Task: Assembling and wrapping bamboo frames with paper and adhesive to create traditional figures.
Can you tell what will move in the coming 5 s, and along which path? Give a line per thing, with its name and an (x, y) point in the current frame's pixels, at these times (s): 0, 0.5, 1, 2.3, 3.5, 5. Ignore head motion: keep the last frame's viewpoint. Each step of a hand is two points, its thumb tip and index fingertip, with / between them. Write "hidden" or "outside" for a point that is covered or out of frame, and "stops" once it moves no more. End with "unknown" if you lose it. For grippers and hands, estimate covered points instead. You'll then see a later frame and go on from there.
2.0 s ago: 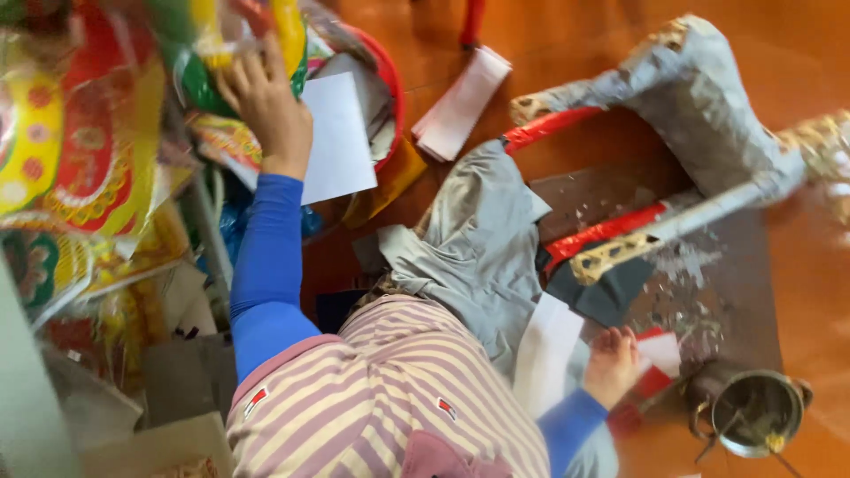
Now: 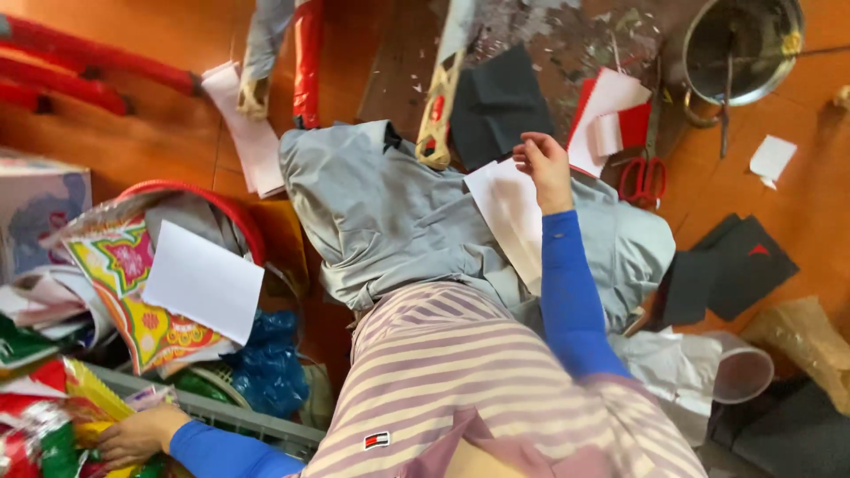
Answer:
black paper sheet: (499, 109) (485, 113) (492, 104) (520, 126) (510, 129) (567, 169)
bundle of colorful foil papers: hidden (51, 434) (94, 441) (158, 468) outside (122, 392)
right hand: (530, 142)/(525, 137) (519, 127)/(538, 119) (526, 112)/(536, 108) (524, 133)/(531, 123) (507, 115)/(509, 117) (596, 186)/(583, 161)

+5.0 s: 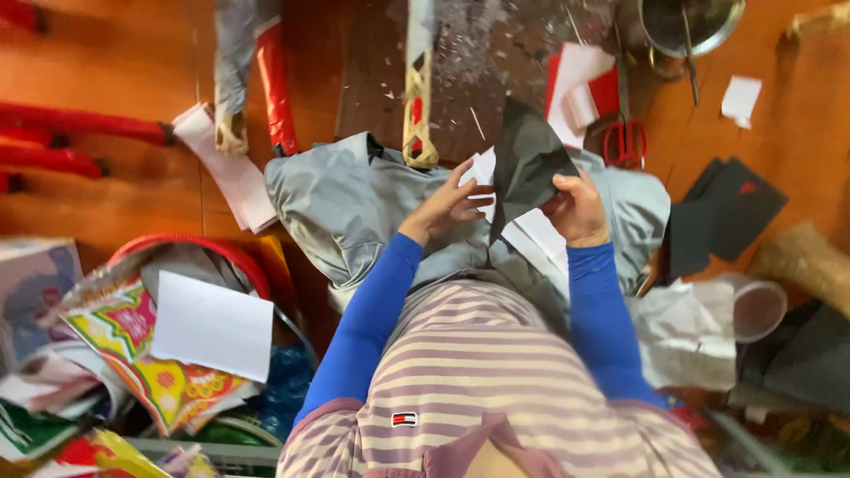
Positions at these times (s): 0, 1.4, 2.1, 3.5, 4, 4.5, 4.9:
black paper sheet: (526, 162) (432, 170) (419, 140) (447, 141) (441, 140) stops
left hand: (469, 176)/(475, 160) (392, 166)/(410, 166) (428, 165)/(423, 149) (450, 121)/(427, 89) (442, 121)/(432, 105) (438, 121)/(435, 103) (435, 111)/(441, 107)
right hand: (557, 177)/(541, 152) (483, 157)/(482, 135) (451, 142)/(463, 139) (493, 142)/(486, 138) (452, 131)/(461, 133) (444, 129)/(447, 119) (444, 118)/(449, 107)

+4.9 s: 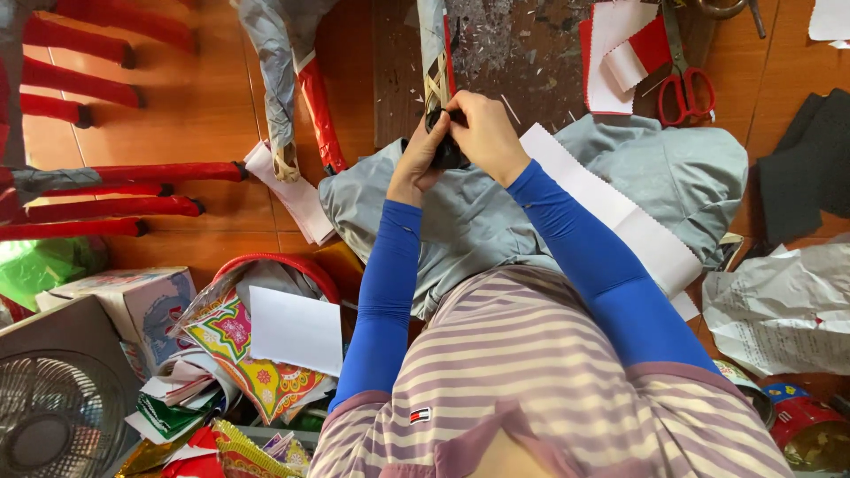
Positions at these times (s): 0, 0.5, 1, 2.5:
left hand: (443, 113)/(454, 105) (442, 111)/(453, 99) (444, 112)/(457, 102) (413, 131)/(421, 123)
right hand: (449, 121)/(452, 108) (449, 151)/(449, 96) (438, 170)/(432, 119) (501, 148)/(503, 129)

